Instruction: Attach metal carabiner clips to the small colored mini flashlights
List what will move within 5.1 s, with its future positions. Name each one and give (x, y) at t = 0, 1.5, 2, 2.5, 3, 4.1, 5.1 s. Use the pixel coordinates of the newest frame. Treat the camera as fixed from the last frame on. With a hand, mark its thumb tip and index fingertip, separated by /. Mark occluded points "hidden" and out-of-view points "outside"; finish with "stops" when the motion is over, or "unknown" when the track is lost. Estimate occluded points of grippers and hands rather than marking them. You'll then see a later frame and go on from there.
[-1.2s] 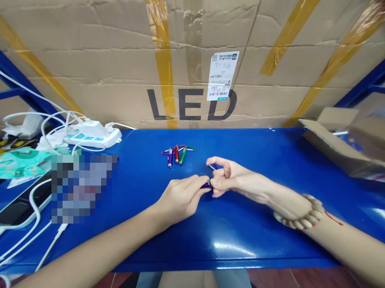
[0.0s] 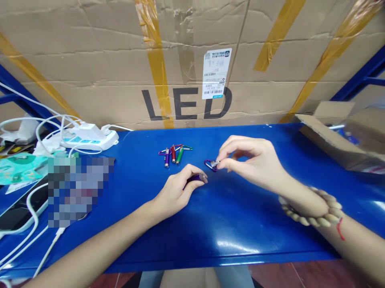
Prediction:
purple mini flashlight body: (197, 178) (199, 185) (197, 182) (195, 175) (198, 186) (198, 180) (198, 184)
small silver flashlight end cap: (214, 164) (204, 181) (203, 178) (201, 174) (205, 185) (206, 180) (204, 183)
left hand: (200, 178)/(204, 179) (201, 183)/(210, 180) (198, 179)/(208, 179) (196, 175)/(203, 173) (201, 186)/(200, 191) (202, 181)/(205, 181) (200, 185)/(203, 190)
right hand: (211, 163)/(215, 167) (199, 186)/(209, 185) (198, 181)/(211, 191) (200, 178)/(204, 174) (200, 187)/(209, 186) (203, 186)/(207, 182) (205, 181)/(214, 194)

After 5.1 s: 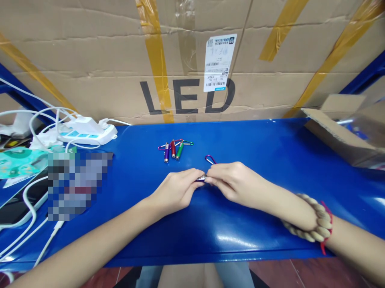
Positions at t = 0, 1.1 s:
purple mini flashlight body: (198, 180) (194, 171)
left hand: (200, 180)/(203, 186) (204, 170)/(203, 171)
right hand: (206, 177)/(214, 190) (384, 106)/outside

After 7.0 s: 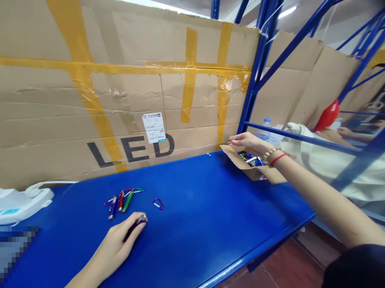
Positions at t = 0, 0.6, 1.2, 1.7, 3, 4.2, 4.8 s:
purple mini flashlight body: (135, 226) (133, 225) (134, 226) (131, 229) (140, 235) (138, 235) (133, 224)
small silver flashlight end cap: hidden hidden hidden (144, 211) (146, 231) (143, 232) (143, 218)
left hand: (143, 223)/(146, 220) (139, 221)/(142, 223) (139, 222)/(142, 221) (140, 222)/(143, 224) (143, 238)/(148, 228) (139, 235)/(148, 222) (139, 222)/(145, 217)
right hand: (224, 142)/(223, 141) (142, 203)/(138, 201) (140, 202)/(141, 196) (141, 216)/(143, 210) (140, 239)/(150, 234) (139, 242)/(150, 240) (140, 222)/(146, 213)

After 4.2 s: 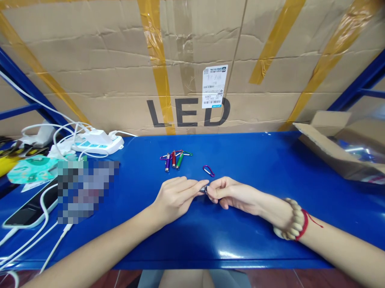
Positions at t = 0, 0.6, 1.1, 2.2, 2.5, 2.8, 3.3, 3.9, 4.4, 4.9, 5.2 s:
purple mini flashlight body: (200, 190) (193, 180) (197, 188) (197, 187) (194, 184) (197, 182) (201, 188) (201, 192) (195, 184) (197, 188) (198, 192)
small silver flashlight end cap: (206, 190) (203, 178) (205, 188) (205, 186) (203, 182) (205, 181) (208, 188) (206, 191) (205, 181) (208, 188) (208, 192)
left hand: (200, 191)/(210, 182) (198, 180)/(203, 177) (200, 188)/(201, 192) (202, 189)/(209, 181) (201, 185)/(207, 179) (201, 184)/(204, 184) (202, 190)/(208, 187) (198, 190)/(210, 189) (199, 184)/(208, 181) (201, 189)/(205, 191) (202, 192)/(201, 197)
right hand: (204, 197)/(212, 199) (203, 180)/(202, 174) (201, 189)/(206, 189) (201, 190)/(208, 193) (202, 188)/(209, 189) (201, 186)/(209, 186) (207, 188)/(214, 197) (203, 190)/(212, 201) (202, 183)/(208, 188) (205, 188)/(211, 188) (205, 193)/(211, 195)

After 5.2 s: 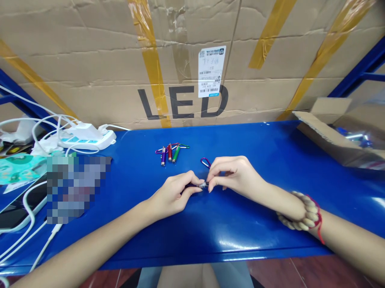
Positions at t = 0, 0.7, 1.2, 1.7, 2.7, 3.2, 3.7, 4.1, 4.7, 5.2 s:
purple mini flashlight body: (196, 186) (195, 182) (188, 169) (181, 165) (189, 171) (189, 174) (186, 169) (186, 171) (187, 171) (190, 175)
small silver flashlight end cap: (206, 185) (205, 180) (202, 166) (201, 166) (201, 168) (196, 171) (199, 170) (201, 169) stops
left hand: (199, 185)/(199, 190) (200, 183)/(202, 185) (195, 170)/(200, 167) (188, 163)/(186, 158) (199, 175)/(199, 168) (198, 174)/(201, 172) (195, 168)/(195, 167) (195, 170)/(195, 169) (196, 172)/(196, 170) (198, 174)/(203, 172)
right hand: (203, 186)/(209, 188) (201, 184)/(205, 183) (203, 167)/(207, 168) (204, 171)/(201, 163) (205, 169)/(202, 168) (202, 176)/(195, 174) (202, 172)/(194, 164) (203, 171)/(202, 169) stops

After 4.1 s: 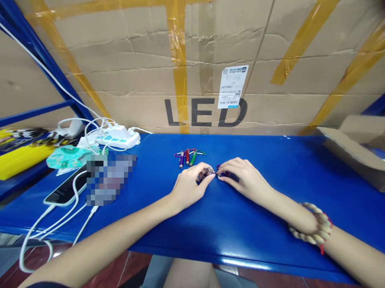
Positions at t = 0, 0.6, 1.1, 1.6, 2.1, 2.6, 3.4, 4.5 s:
purple mini flashlight body: (204, 174) (205, 175) (208, 179) (215, 184) (216, 191) (215, 184) (211, 188) (211, 183)
small silver flashlight end cap: (217, 175) (218, 177) (221, 177) (226, 183) (224, 191) (221, 185) (224, 190) (223, 184)
left hand: (213, 175)/(212, 174) (214, 176)/(214, 175) (216, 179)/(220, 177) (221, 185)/(224, 185) (220, 192)/(227, 191) (217, 184)/(226, 183) (218, 189)/(222, 192) (219, 185)/(223, 183)
right hand: (220, 177)/(218, 175) (220, 178)/(219, 174) (223, 175)/(220, 176) (225, 188)/(227, 186) (223, 197)/(226, 194) (219, 187)/(225, 193) (224, 190)/(226, 194) (221, 186)/(222, 187)

